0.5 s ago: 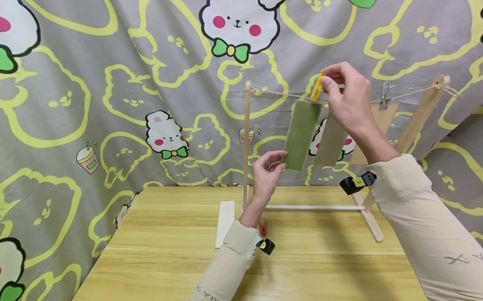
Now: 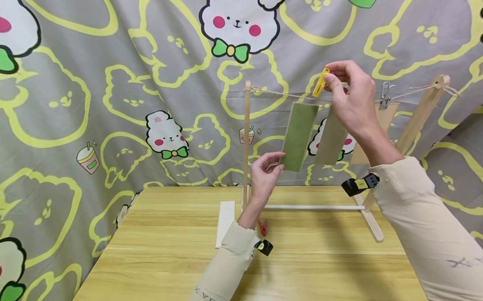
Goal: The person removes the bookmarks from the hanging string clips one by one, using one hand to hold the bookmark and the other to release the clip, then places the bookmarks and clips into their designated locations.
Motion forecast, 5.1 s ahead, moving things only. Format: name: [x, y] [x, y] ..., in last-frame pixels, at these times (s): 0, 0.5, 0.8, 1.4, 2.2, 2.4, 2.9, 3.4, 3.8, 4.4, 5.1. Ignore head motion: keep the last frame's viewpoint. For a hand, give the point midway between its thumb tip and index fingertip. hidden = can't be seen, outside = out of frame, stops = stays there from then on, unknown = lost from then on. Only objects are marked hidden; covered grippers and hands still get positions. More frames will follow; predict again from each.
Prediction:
green bookmark: [299, 137] [295, 139] [293, 141] [291, 144] [286, 150] [285, 153] [282, 159] [278, 162] [274, 165] [268, 171] [254, 176]
yellow clothespin: [321, 83] [326, 83] [327, 89] [329, 100] [330, 115] [330, 119] [327, 133] [323, 147] [318, 156] [317, 165] [314, 176]
left hand: [284, 161] [281, 164] [281, 165] [279, 169] [275, 175] [274, 177] [271, 183] [267, 187] [263, 190] [256, 194] [243, 199]
right hand: [327, 69] [333, 72] [334, 78] [336, 92] [338, 107] [338, 112] [335, 127] [330, 141] [327, 150] [327, 161] [324, 173]

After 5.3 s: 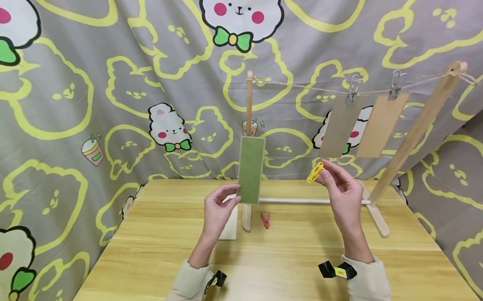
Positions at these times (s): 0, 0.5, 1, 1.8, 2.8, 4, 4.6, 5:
green bookmark: [251, 170] [240, 170] [233, 169] [228, 173] [221, 182] [211, 194] [211, 202] [210, 206]
yellow clothespin: [315, 172] [311, 175] [306, 177] [300, 185] [296, 191] [289, 202] [286, 209] [283, 214]
left hand: [240, 194] [230, 193] [224, 192] [219, 196] [212, 203] [202, 214] [200, 220] [200, 223]
right hand: [326, 168] [320, 170] [313, 174] [305, 181] [299, 186] [290, 197] [286, 204] [283, 208]

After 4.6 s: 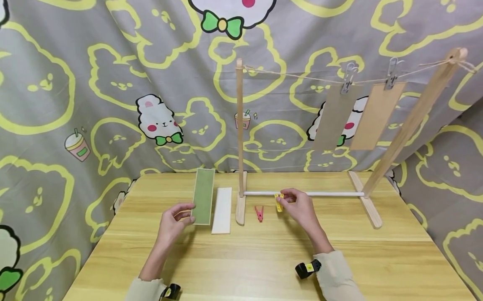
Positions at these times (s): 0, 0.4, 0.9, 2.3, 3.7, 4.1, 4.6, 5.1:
green bookmark: [203, 196] [201, 200] [195, 205] [201, 211] [190, 223] stops
yellow clothespin: [279, 202] [277, 208] [273, 213] stops
left hand: [193, 215] [192, 218] [189, 220] [192, 225] [194, 218] [199, 212] [204, 205] [209, 203]
right hand: [280, 197] [277, 201] [274, 207] [273, 209] [278, 202] [279, 199] [279, 196] [279, 192]

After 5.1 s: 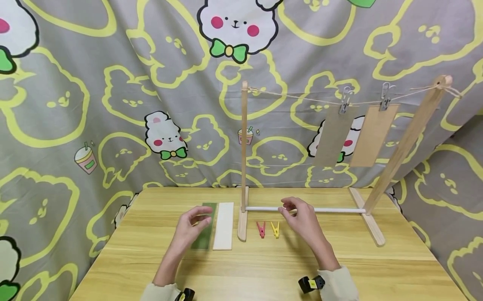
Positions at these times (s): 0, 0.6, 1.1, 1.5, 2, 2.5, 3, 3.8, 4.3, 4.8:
left hand: [211, 217] [222, 213] [229, 207] [237, 202] [253, 198] [266, 190] [277, 183] [289, 175] [297, 170] [303, 169]
right hand: [281, 207] [286, 200] [292, 196] [297, 194] [309, 190] [322, 187] [337, 182] [351, 167] [360, 153] [366, 135]

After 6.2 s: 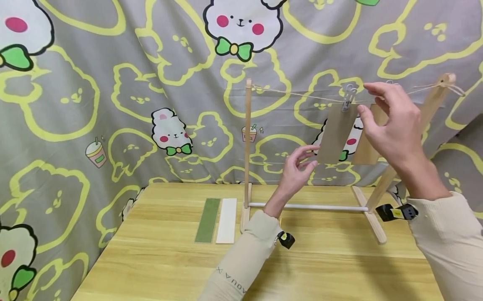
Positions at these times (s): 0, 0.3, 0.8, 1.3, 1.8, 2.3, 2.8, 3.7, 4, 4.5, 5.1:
gray bookmark: [337, 133] [337, 133] [337, 135] [338, 137] [338, 137] [338, 137] [337, 138] [335, 139] [330, 139] [325, 141] [317, 144]
gray clip: [348, 97] [348, 97] [348, 97] [348, 98] [348, 98] [347, 97] [347, 98] [349, 93] [348, 88] [352, 82] [355, 83]
left hand: [320, 155] [324, 153] [328, 155] [328, 156] [325, 156] [324, 155] [324, 155] [322, 155] [318, 155] [314, 158] [306, 160]
right hand: [366, 93] [363, 92] [359, 88] [359, 84] [354, 83] [352, 81] [352, 83] [356, 78] [354, 75] [359, 67] [363, 68]

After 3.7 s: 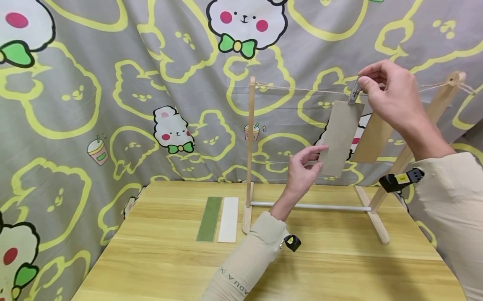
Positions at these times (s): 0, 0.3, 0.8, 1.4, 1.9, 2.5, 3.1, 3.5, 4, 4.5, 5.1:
gray bookmark: [340, 138] [335, 138] [330, 141] [322, 143] [315, 146] [303, 149] [296, 154] [290, 157] [279, 161] [266, 167] [253, 170]
gray clip: [355, 91] [354, 86] [359, 80] [361, 81] [375, 85] [372, 98] [370, 114] [363, 127] [360, 142] [353, 155] [344, 165]
left hand: [327, 155] [322, 155] [318, 157] [310, 159] [302, 164] [292, 167] [285, 172] [279, 175] [270, 180] [256, 186] [245, 190]
right hand: [363, 76] [361, 72] [366, 65] [370, 66] [387, 68] [384, 83] [378, 107] [373, 121] [371, 138] [364, 152] [354, 163]

